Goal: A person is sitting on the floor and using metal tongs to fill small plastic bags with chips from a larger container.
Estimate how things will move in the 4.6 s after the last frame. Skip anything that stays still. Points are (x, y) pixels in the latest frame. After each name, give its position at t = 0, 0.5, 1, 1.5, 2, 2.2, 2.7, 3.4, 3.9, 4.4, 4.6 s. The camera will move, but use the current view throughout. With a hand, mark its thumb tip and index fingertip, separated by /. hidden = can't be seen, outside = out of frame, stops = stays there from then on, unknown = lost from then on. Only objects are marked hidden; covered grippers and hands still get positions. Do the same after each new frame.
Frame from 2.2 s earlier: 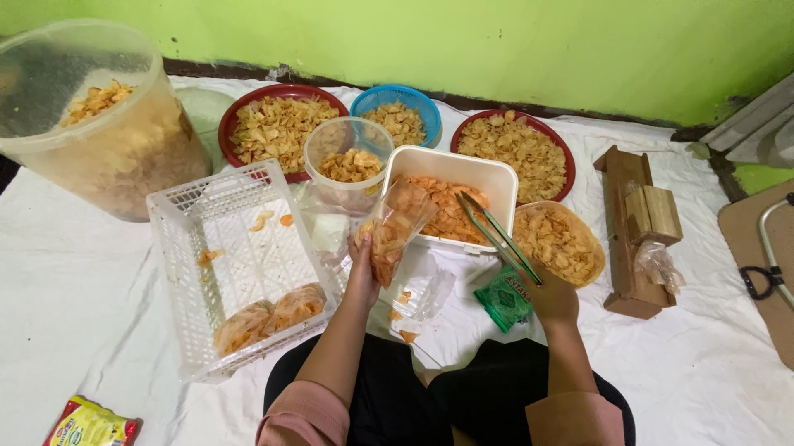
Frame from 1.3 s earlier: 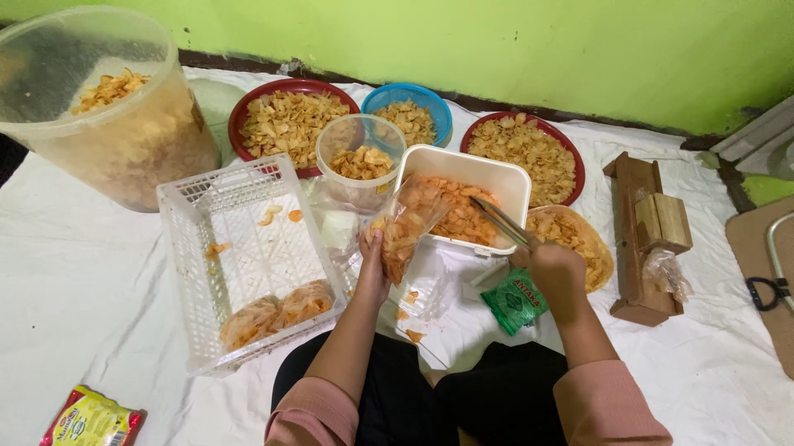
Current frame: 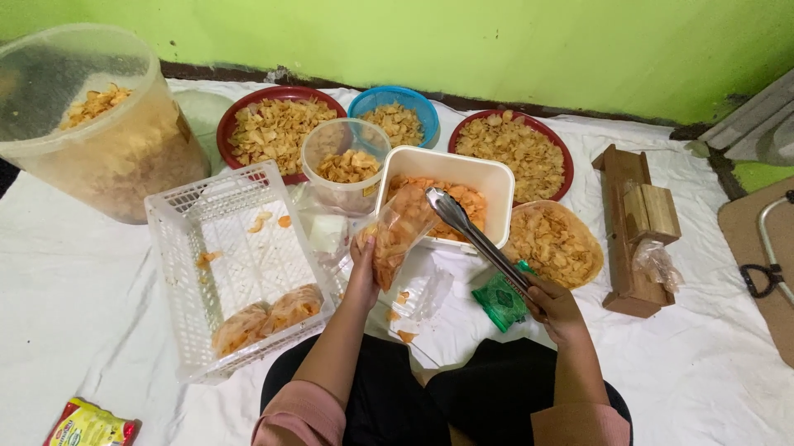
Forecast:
metal tongs: (485, 247) (507, 232) (492, 230) (479, 227) (476, 227) (479, 225) (512, 229) (514, 232) (513, 225) (488, 239) (499, 227)
right hand: (530, 287)/(526, 273) (533, 271)/(538, 266) (501, 258)/(520, 239) (500, 247)/(496, 235) (490, 250)/(494, 235) (493, 248)/(497, 234) (547, 274)/(539, 278) (544, 268)/(546, 281) (548, 275)/(539, 263) (533, 282)/(529, 269) (541, 272)/(532, 265)

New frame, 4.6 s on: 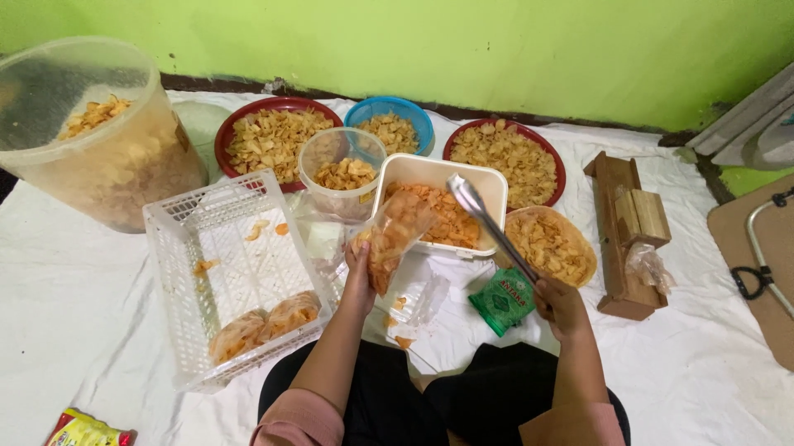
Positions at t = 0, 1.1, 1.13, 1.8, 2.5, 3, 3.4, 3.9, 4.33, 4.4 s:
metal tongs: (498, 235) (498, 236) (497, 236) (478, 232) (493, 237) stops
right hand: (539, 279)/(531, 273) (516, 252)/(526, 246) (516, 252)/(526, 246) (495, 246)/(499, 239) (519, 265)/(524, 259) (535, 286)/(526, 273) (529, 281)/(523, 270) (515, 272)/(528, 266) (507, 253)/(519, 246) (503, 255)/(512, 247)

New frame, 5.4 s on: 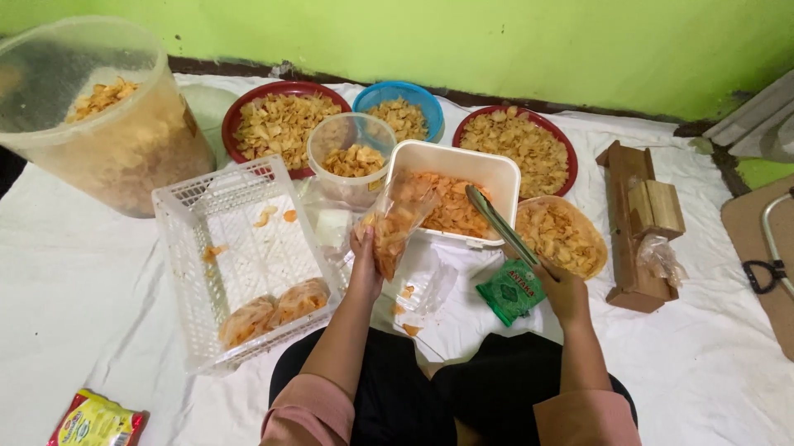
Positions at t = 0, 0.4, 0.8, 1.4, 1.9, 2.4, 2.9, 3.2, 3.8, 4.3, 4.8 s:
metal tongs: (509, 233) (499, 233) (494, 224) (505, 221) (506, 225) (494, 222) (515, 231) (519, 237) (494, 242) (516, 228) (484, 230)
right hand: (533, 267)/(538, 260) (517, 261)/(526, 246) (519, 245)/(516, 232) (535, 242)/(530, 231) (519, 246)/(528, 230) (508, 244)/(511, 227) (539, 264)/(549, 252) (547, 276)/(553, 269) (538, 286)/(537, 270) (545, 271)/(546, 263) (504, 253)/(515, 236)

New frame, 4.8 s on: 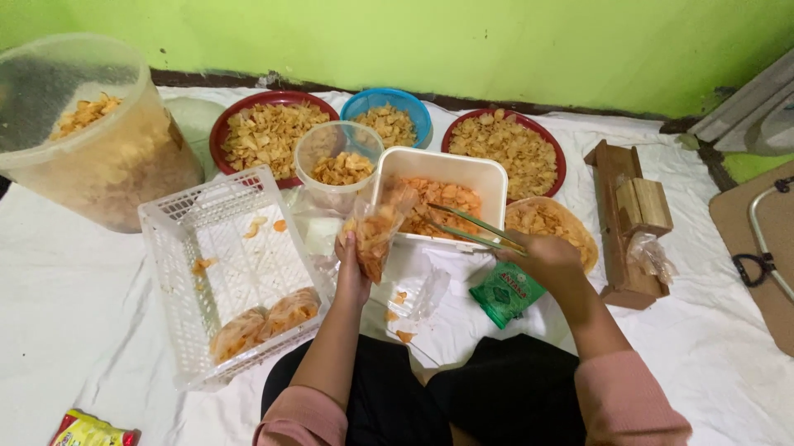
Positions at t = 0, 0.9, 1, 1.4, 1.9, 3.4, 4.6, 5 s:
metal tongs: (474, 229) (497, 207) (494, 207) (478, 224) (453, 205) (479, 200) (487, 235) (481, 224)
right hand: (495, 252)/(505, 234) (513, 225)/(523, 216) (505, 229)/(514, 223) (499, 240)/(505, 235) (462, 225)/(470, 208) (498, 222)/(503, 208) (504, 269)/(520, 261) (498, 261)/(515, 251)

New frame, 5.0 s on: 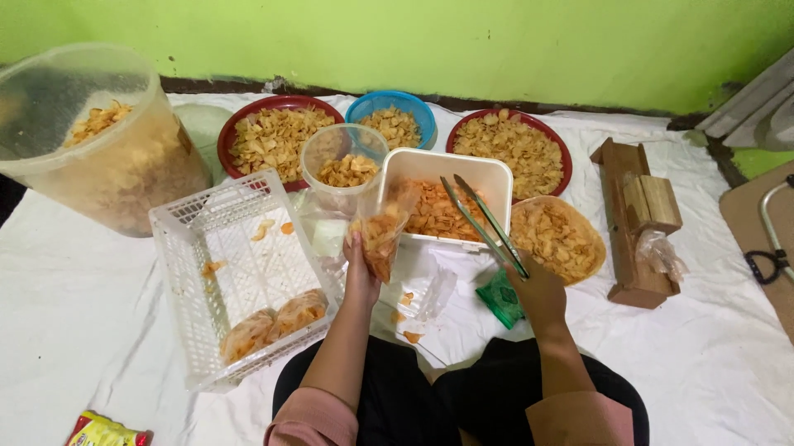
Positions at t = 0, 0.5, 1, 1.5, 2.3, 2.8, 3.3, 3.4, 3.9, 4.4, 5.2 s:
small clear plastic bag of chips: (381, 233) (382, 234) (390, 230) (377, 217) (374, 229) (367, 229) (359, 227) (356, 227) (356, 228) (367, 230) (371, 229)
left hand: (352, 224)/(345, 232) (355, 226)/(346, 231) (366, 220)/(351, 229) (347, 208)/(347, 198) (343, 226)/(367, 213) (338, 228)/(362, 214) (333, 230)/(357, 219) (330, 230)/(354, 219) (330, 232)/(354, 224) (338, 226)/(358, 217) (347, 228)/(347, 226)
right hand: (505, 263)/(522, 252) (501, 253)/(517, 239) (501, 253)/(516, 244) (503, 252)/(518, 243) (500, 254)/(512, 243) (511, 247)/(525, 236) (508, 252)/(526, 239) (507, 251)/(526, 239) (510, 253)/(525, 241) (494, 253)/(511, 241) (506, 250)/(523, 238)

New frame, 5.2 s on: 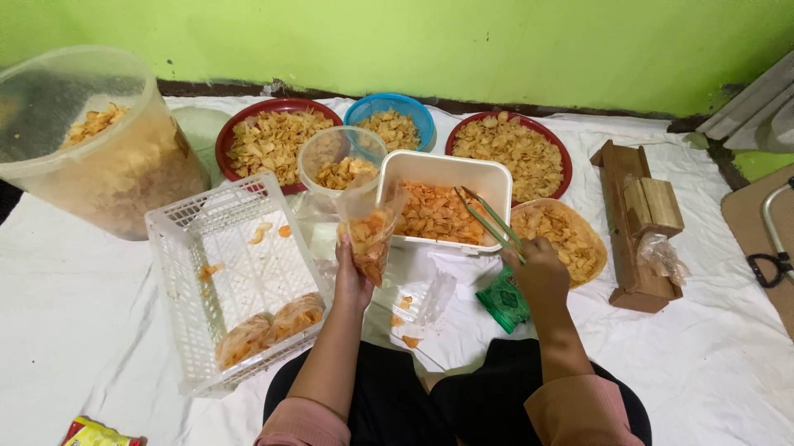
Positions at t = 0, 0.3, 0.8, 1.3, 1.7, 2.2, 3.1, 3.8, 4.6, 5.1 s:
metal tongs: (491, 223) (488, 225) (479, 226) (486, 223) (488, 229) (479, 229) (475, 230) (499, 215) (501, 217) (451, 230)
small clear plastic bag of chips: (368, 233) (369, 234) (371, 236) (373, 237) (374, 235) (376, 237) (381, 236) stops
right hand: (504, 254)/(523, 243) (502, 256)/(516, 243) (493, 255)/(505, 242) (500, 253)/(514, 242) (506, 256)/(517, 247) (491, 255)/(502, 244) (490, 258)/(501, 247) (529, 257)/(535, 243) (535, 260)/(540, 246) (463, 252)/(475, 243)

